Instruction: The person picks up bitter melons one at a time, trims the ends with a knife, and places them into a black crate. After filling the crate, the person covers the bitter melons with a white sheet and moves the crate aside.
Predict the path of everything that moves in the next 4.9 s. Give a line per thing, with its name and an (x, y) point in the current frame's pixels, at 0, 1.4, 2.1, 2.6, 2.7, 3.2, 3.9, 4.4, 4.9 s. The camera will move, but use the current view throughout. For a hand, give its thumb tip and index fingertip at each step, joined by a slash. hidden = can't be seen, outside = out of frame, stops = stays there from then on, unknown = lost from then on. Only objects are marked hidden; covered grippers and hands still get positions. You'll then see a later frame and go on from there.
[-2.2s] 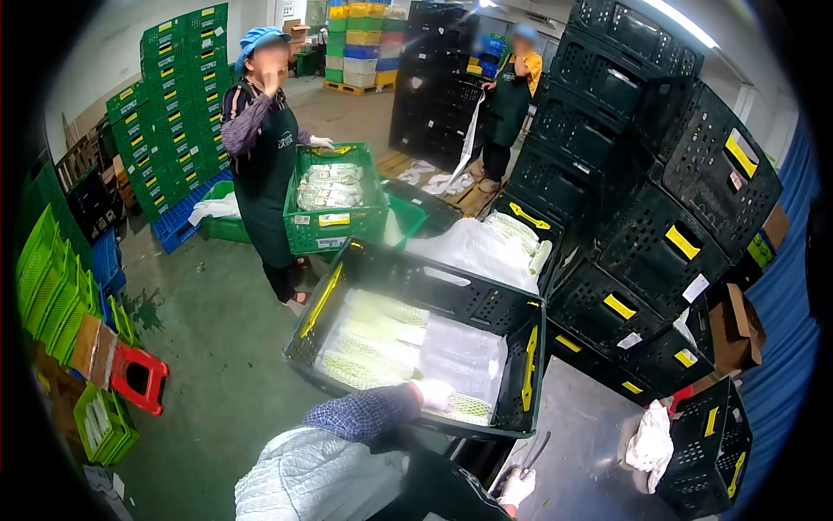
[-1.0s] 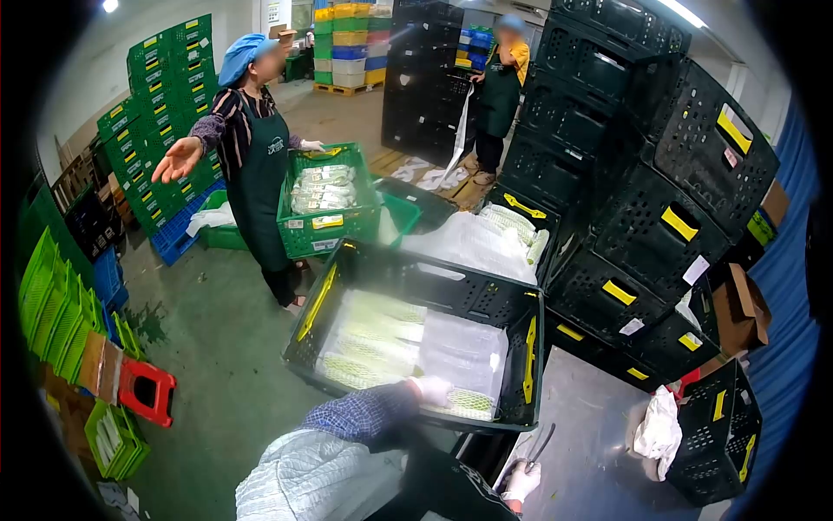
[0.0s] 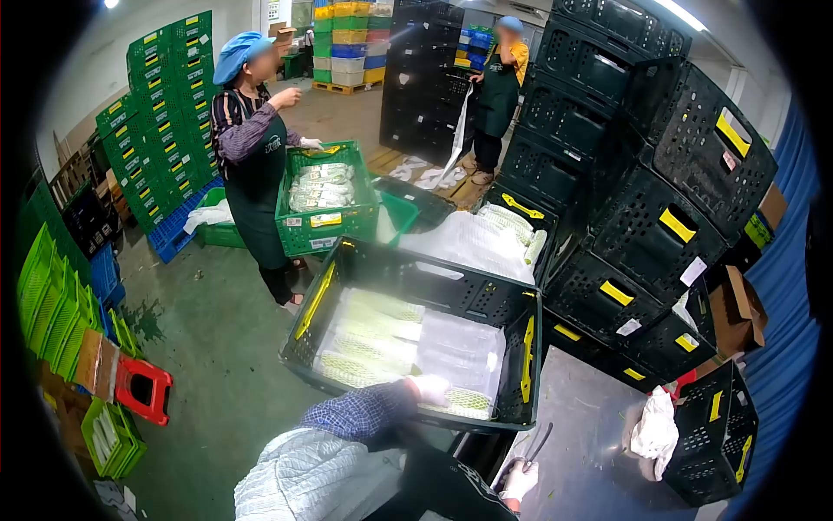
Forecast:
bitter melon in foam net: (457, 399) (457, 399) (457, 399) (457, 399) (457, 399) (457, 399) (457, 399) (457, 399) (450, 369)
left hand: (448, 408)/(446, 392) (449, 407)/(448, 393) (448, 406)/(446, 393) (447, 407)/(446, 392) (446, 406)/(446, 392) (445, 402)/(444, 389) (382, 356)/(383, 345) (442, 403)/(446, 390) (443, 373)/(453, 356)

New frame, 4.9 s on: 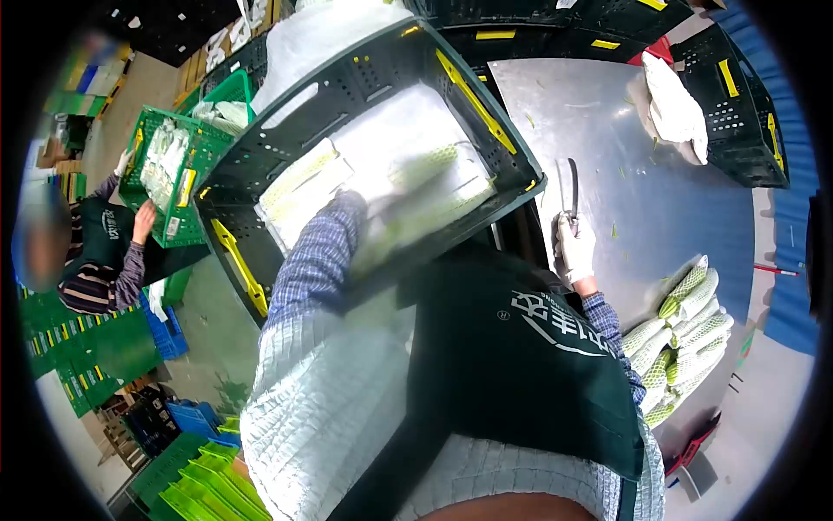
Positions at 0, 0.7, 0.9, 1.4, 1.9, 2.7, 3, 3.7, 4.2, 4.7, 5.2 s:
curved knife: (574, 195) (591, 120) (589, 138) (608, 164) (653, 158) (488, 306) (672, 191) (605, 207) (559, 294) (505, 301) (709, 210)
bitter melon in foam net: (404, 180) (476, 165) (491, 179) (502, 178) (502, 167) (545, 179) (536, 222) (551, 161) (571, 193) (510, 186) (555, 177)
left hand: (401, 191)/(395, 161) (461, 222)/(465, 186) (466, 235)/(470, 192) (478, 234)/(482, 178) (481, 225)/(479, 160) (506, 241)/(510, 189) (527, 239)/(536, 182) (567, 258)/(561, 184) (534, 252)/(536, 215) (517, 255)/(522, 209) (534, 249)/(525, 179)
right hand: (564, 219)/(562, 221) (600, 163)/(605, 135) (605, 175)/(609, 144) (613, 192)/(618, 162) (628, 180)/(629, 155) (530, 283)/(525, 267) (649, 190)/(627, 170) (590, 205)/(610, 167) (586, 258)/(609, 218) (534, 279)/(525, 245) (660, 207)/(670, 179)

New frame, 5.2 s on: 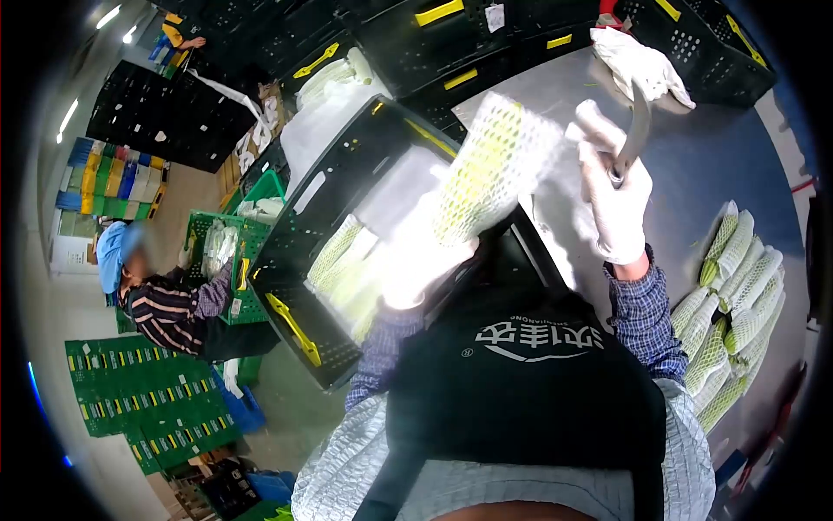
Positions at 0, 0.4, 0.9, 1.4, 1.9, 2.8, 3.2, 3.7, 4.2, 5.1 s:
curved knife: (634, 134) (573, 161) (763, 310) (750, 404) (708, 403) (692, 279) (671, 264) (665, 261) (477, 164) (437, 275)
bitter melon in foam net: (479, 182) (558, 139) (745, 295) (732, 408) (722, 378) hidden hidden hidden hidden hidden
bitter melon in foam net: hidden hidden hidden hidden hidden (451, 245) (467, 245) (387, 219) (402, 186) (400, 179)
left hand: (482, 247)/(461, 194) (549, 241)/(543, 163) (563, 237)/(592, 188) (506, 202)/(510, 164) (501, 188)/(503, 154) (424, 247)/(420, 241) (470, 261)/(463, 248) (380, 222)/(391, 212) (419, 244)/(406, 175) (430, 201)/(389, 157)
right hand: (579, 161)/(576, 130) (551, 205)/(563, 157) (742, 313)/(740, 297) (735, 404)/(740, 401) (695, 401)/(709, 401) (689, 284)/(696, 265) (671, 284)/(677, 256) (664, 279)/(670, 251) (498, 167)/(476, 94) (476, 234)/(456, 220)

